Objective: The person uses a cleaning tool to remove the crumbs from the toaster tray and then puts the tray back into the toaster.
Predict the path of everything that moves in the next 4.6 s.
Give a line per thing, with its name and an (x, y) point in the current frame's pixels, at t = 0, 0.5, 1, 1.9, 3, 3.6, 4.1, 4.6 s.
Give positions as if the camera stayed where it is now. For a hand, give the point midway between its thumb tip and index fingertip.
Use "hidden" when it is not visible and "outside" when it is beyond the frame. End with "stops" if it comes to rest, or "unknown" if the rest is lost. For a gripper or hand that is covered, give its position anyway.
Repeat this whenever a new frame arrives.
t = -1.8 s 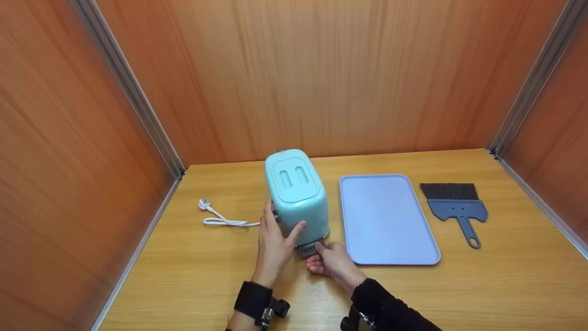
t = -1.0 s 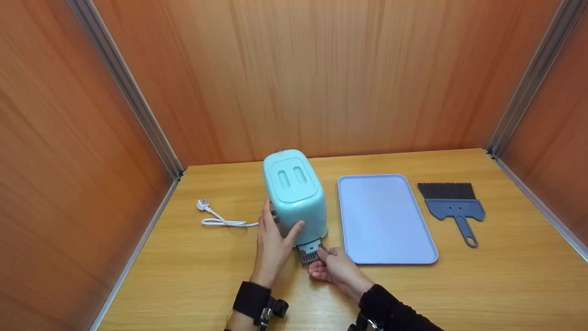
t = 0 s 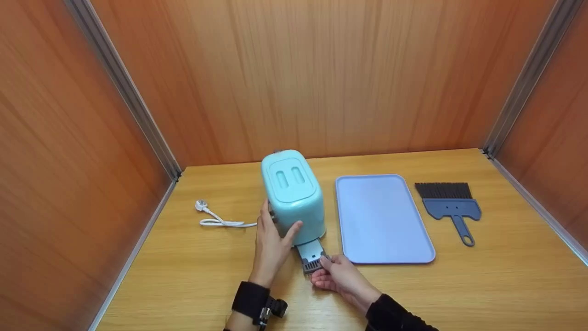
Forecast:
metal crumb tray with gray handle: (311, 253) (312, 255) (314, 258) (315, 261) (317, 265) (320, 268) (321, 270) (322, 273)
right hand: (314, 262) (317, 267) (321, 272) (324, 278) (330, 286) (332, 291) (333, 294) (335, 296)

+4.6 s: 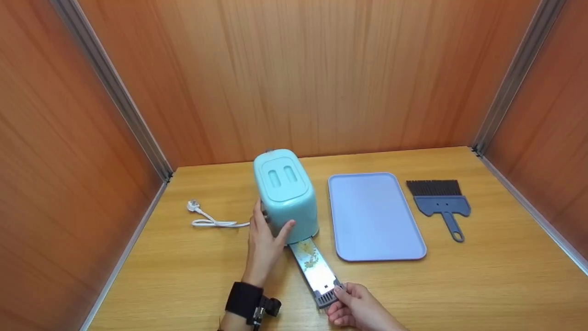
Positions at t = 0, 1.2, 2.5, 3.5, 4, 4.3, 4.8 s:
metal crumb tray with gray handle: (315, 271) (324, 274) (360, 232) (365, 217) stops
right hand: (328, 294) (338, 300) (370, 259) (365, 241) (359, 240) (357, 240) (353, 241)

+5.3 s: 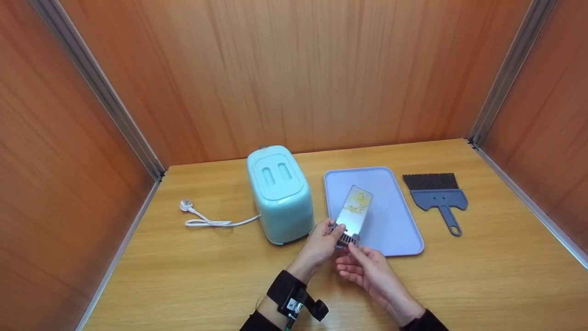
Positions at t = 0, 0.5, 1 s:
right hand: (342, 247) (364, 247) (403, 229)

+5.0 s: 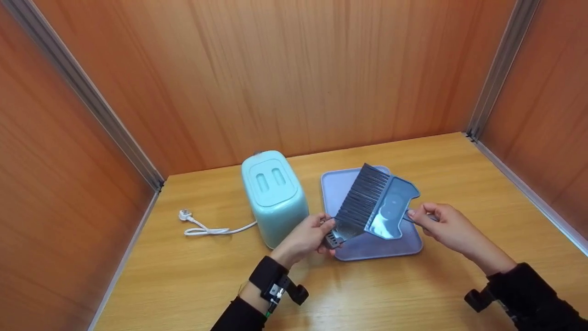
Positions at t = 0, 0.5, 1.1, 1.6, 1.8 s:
blue-gray hand brush: (384, 204) (375, 210) (381, 209) (395, 207) (399, 207)
right hand: (409, 220) (395, 224) (403, 223) (415, 221) (419, 221)

